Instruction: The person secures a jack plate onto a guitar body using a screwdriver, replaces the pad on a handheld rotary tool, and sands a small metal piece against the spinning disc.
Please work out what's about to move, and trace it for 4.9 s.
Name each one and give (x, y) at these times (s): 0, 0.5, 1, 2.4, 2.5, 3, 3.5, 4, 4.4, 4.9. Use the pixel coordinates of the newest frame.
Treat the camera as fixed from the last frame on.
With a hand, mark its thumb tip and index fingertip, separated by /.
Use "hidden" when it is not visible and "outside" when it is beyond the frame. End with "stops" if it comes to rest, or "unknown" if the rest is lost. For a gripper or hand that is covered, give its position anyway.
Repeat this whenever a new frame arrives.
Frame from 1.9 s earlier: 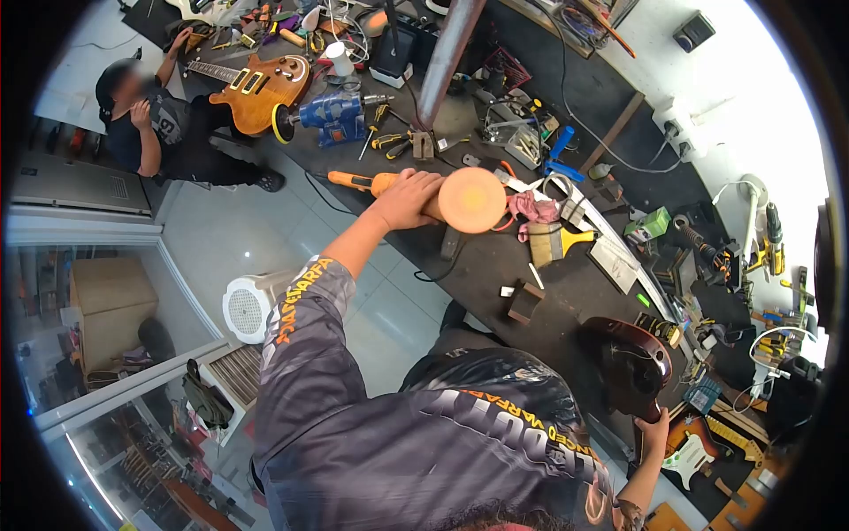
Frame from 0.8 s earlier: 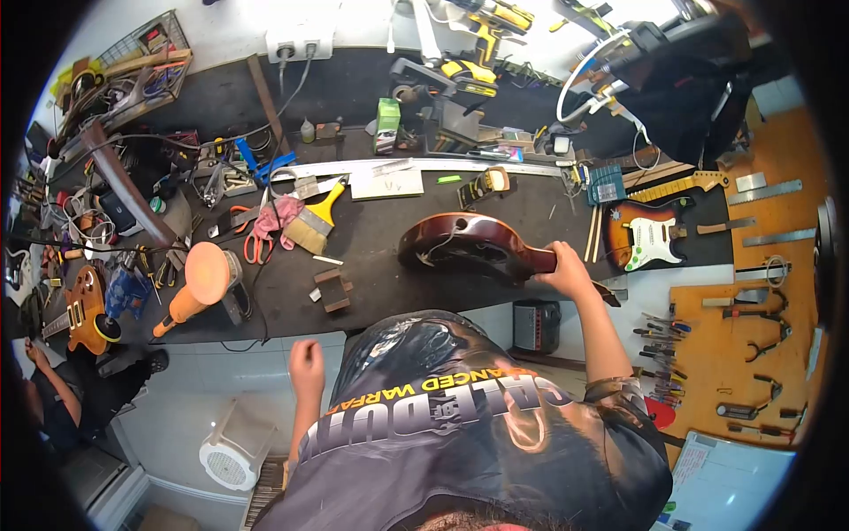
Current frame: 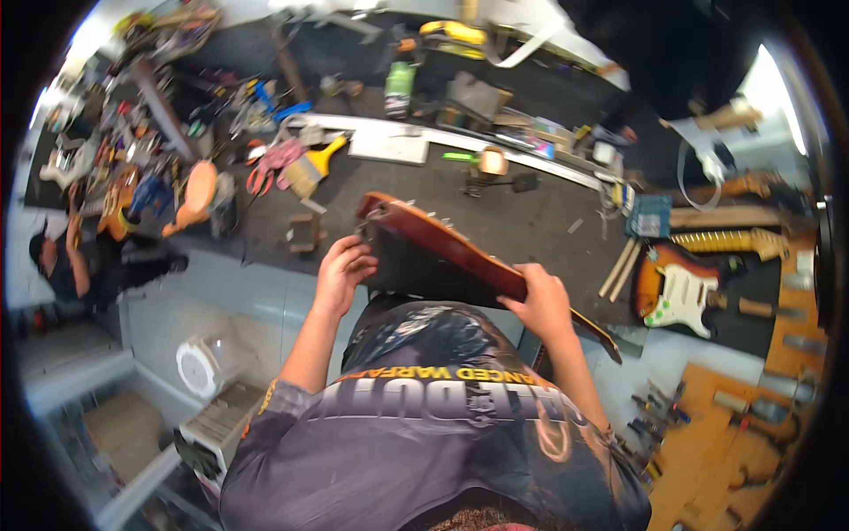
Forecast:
dark red electric guitar: (451, 255) (426, 242) (435, 260) (439, 254) (429, 242) (410, 246) (410, 242) (407, 241) (406, 237) (414, 237)
chrome jack plate with wired socket: (363, 232) (364, 235) (311, 231) (335, 192) (339, 189) (324, 188) (356, 194) (360, 199) (365, 201) (381, 195)
left hand: (355, 249)/(360, 238) (355, 238)/(370, 234) (314, 236)/(318, 223) (347, 198)/(351, 186) (350, 196)/(354, 184) (329, 189)/(338, 177) (367, 200)/(366, 186) (372, 209)/(373, 192) (371, 210)/(379, 192) (382, 207)/(377, 187)
right hand: (503, 301)/(519, 271) (502, 304)/(504, 264) (497, 314)/(498, 272) (479, 303)/(490, 257) (447, 290)/(460, 237) (366, 218)/(369, 209) (381, 214)/(377, 204) (375, 218)/(379, 204) (380, 223)/(385, 203) (380, 228)/(391, 191)

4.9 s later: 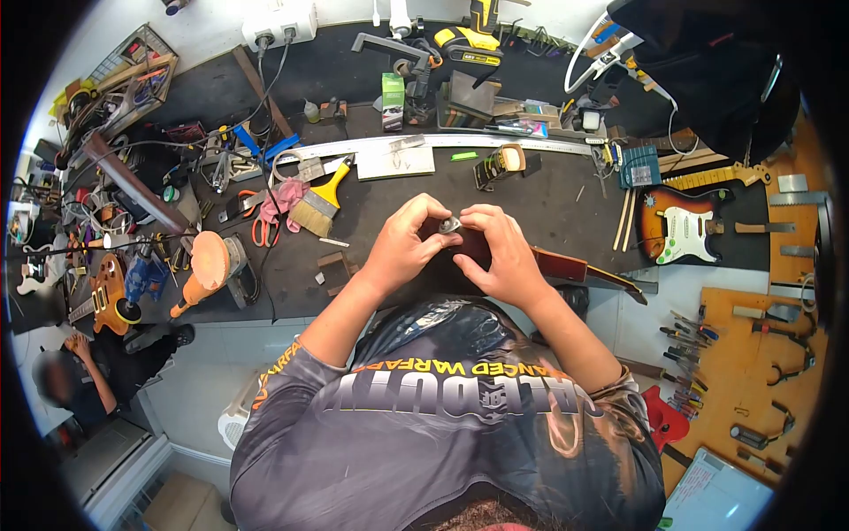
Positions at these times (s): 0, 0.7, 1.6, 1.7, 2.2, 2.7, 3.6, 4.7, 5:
right hand: (459, 258)/(464, 220) (467, 258)/(461, 241) (466, 250)/(463, 222) (465, 251)/(465, 222) (466, 251)/(471, 225) (466, 250)/(469, 232) (466, 252)/(466, 230) (470, 227)/(461, 213) (472, 225)/(462, 211)

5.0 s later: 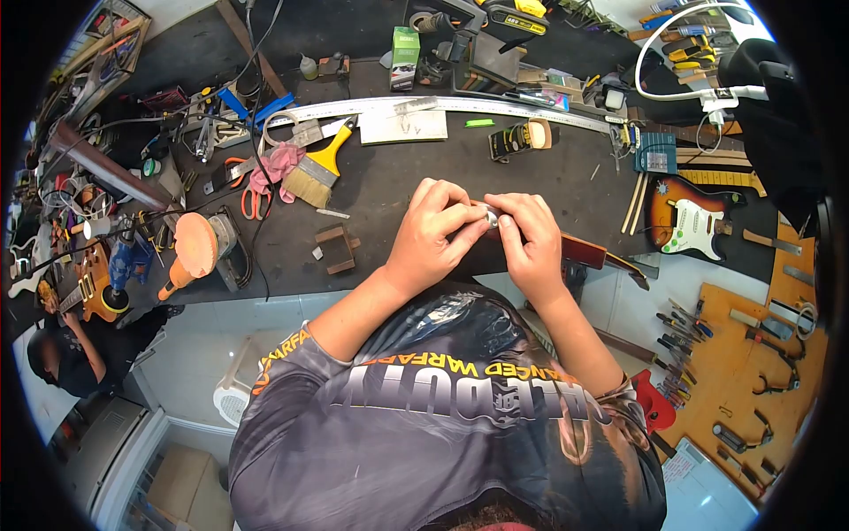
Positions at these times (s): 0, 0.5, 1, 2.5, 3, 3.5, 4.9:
dark red electric guitar: (520, 250) (523, 252) (535, 251) (542, 250) (543, 249) (544, 249) hidden
right hand: (503, 218)/(493, 201) (501, 218)/(494, 202) (659, 372)/(637, 362) (666, 494)/(623, 509) (665, 501)/(628, 511) (666, 503)/(632, 507) (614, 396)/(612, 395)

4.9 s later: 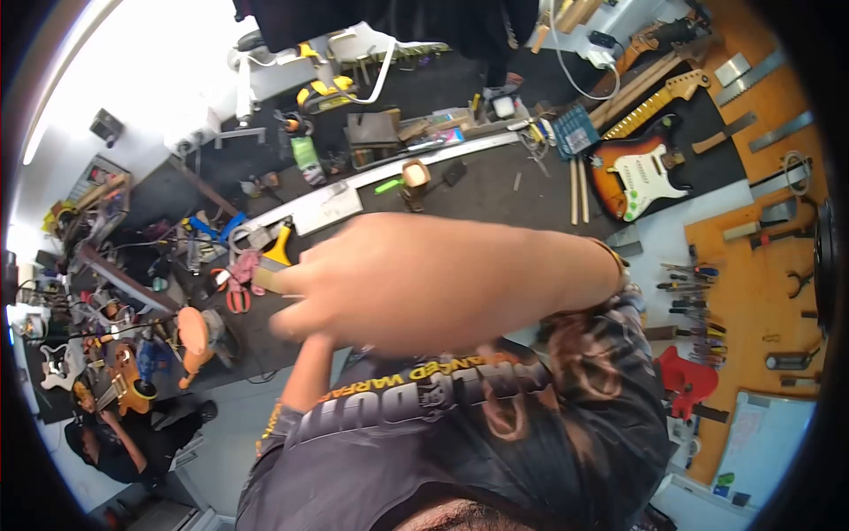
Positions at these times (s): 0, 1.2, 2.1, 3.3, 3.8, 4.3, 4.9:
dark red electric guitar: hidden hidden (443, 248) (451, 259) (443, 263) (434, 268) (403, 277)
chrome jack plate with wired socket: hidden hidden (354, 246) (346, 259) stops
left hand: (351, 256)/(352, 252) (340, 254)/(342, 257) (347, 252)/(348, 250) (340, 261)/(345, 256) (342, 269)/(342, 258) stops
right hand: (354, 329)/(321, 318) (423, 260)/(376, 258) (293, 481)/(301, 474) (552, 262)/(550, 270) (511, 232)/(514, 228) (491, 205)/(492, 204) (356, 262)/(353, 254)

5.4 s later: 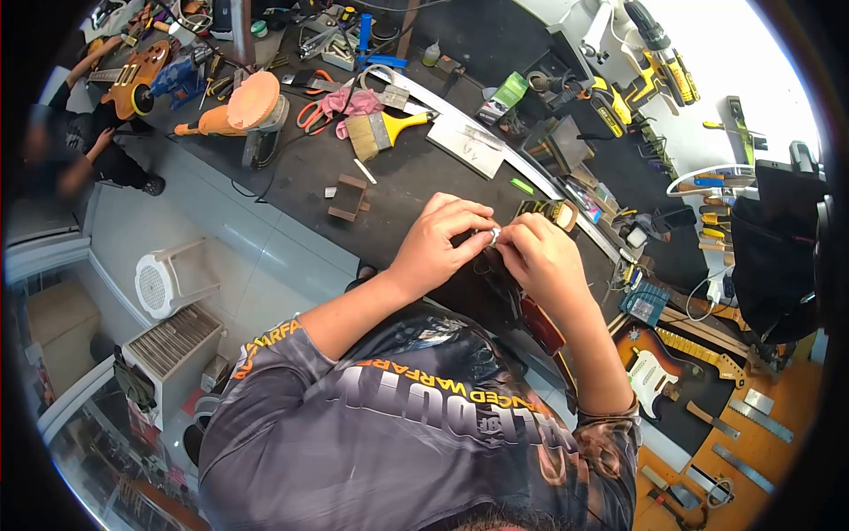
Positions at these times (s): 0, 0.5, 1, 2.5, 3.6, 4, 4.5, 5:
dark red electric guitar: (524, 303) (521, 303) (520, 307) (548, 324) (549, 319) (549, 317) (545, 317) (542, 313)
chrome jack plate with wired socket: (495, 235) (491, 235) hidden (508, 252) stops
yellow and black screwdriver: hidden hidden hidden (747, 274) (747, 274) (750, 270) (754, 277) (702, 283)
right hand: (501, 249)/(509, 242) (498, 247)/(508, 241) (507, 244)/(508, 235) (543, 396)/(527, 364) (721, 221)/(715, 214) (715, 224)/(712, 221) (728, 237)/(726, 230) (673, 268)/(668, 265)

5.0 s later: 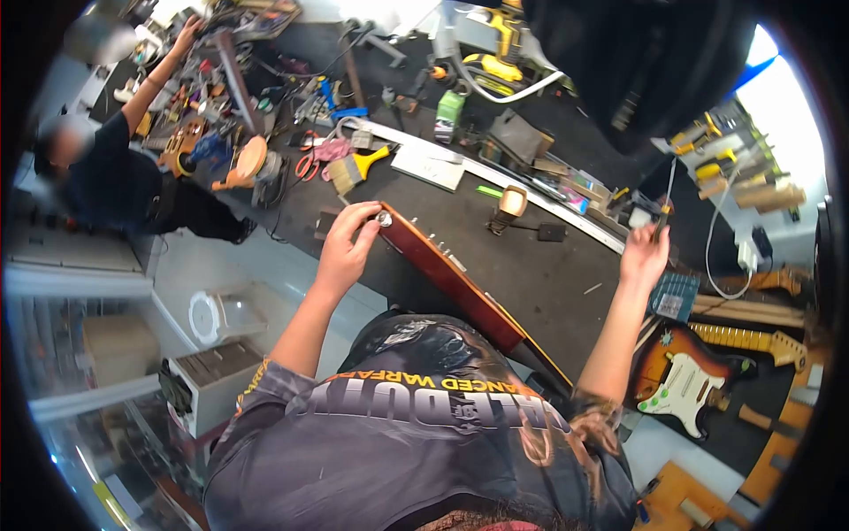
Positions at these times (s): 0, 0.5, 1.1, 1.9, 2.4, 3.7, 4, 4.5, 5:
dark red electric guitar: (451, 284) (431, 273) (424, 264) stops
yellow and black screwdriver: (666, 207) (376, 171) (305, 163) (312, 177) (317, 179) (323, 184) (330, 182) (290, 195) (289, 199)
left hand: (375, 223)/(378, 211) (356, 212)/(362, 200) (356, 207)/(359, 202) (360, 205)/(359, 206) (365, 209)/(363, 205) (371, 216)/(371, 207) stops
right hand: (667, 228)/(658, 227) (537, 196)/(536, 166) (330, 170)/(298, 126) (333, 179)/(297, 150) (338, 187)/(311, 154) (339, 204)/(330, 188) (341, 206)/(334, 196) stops

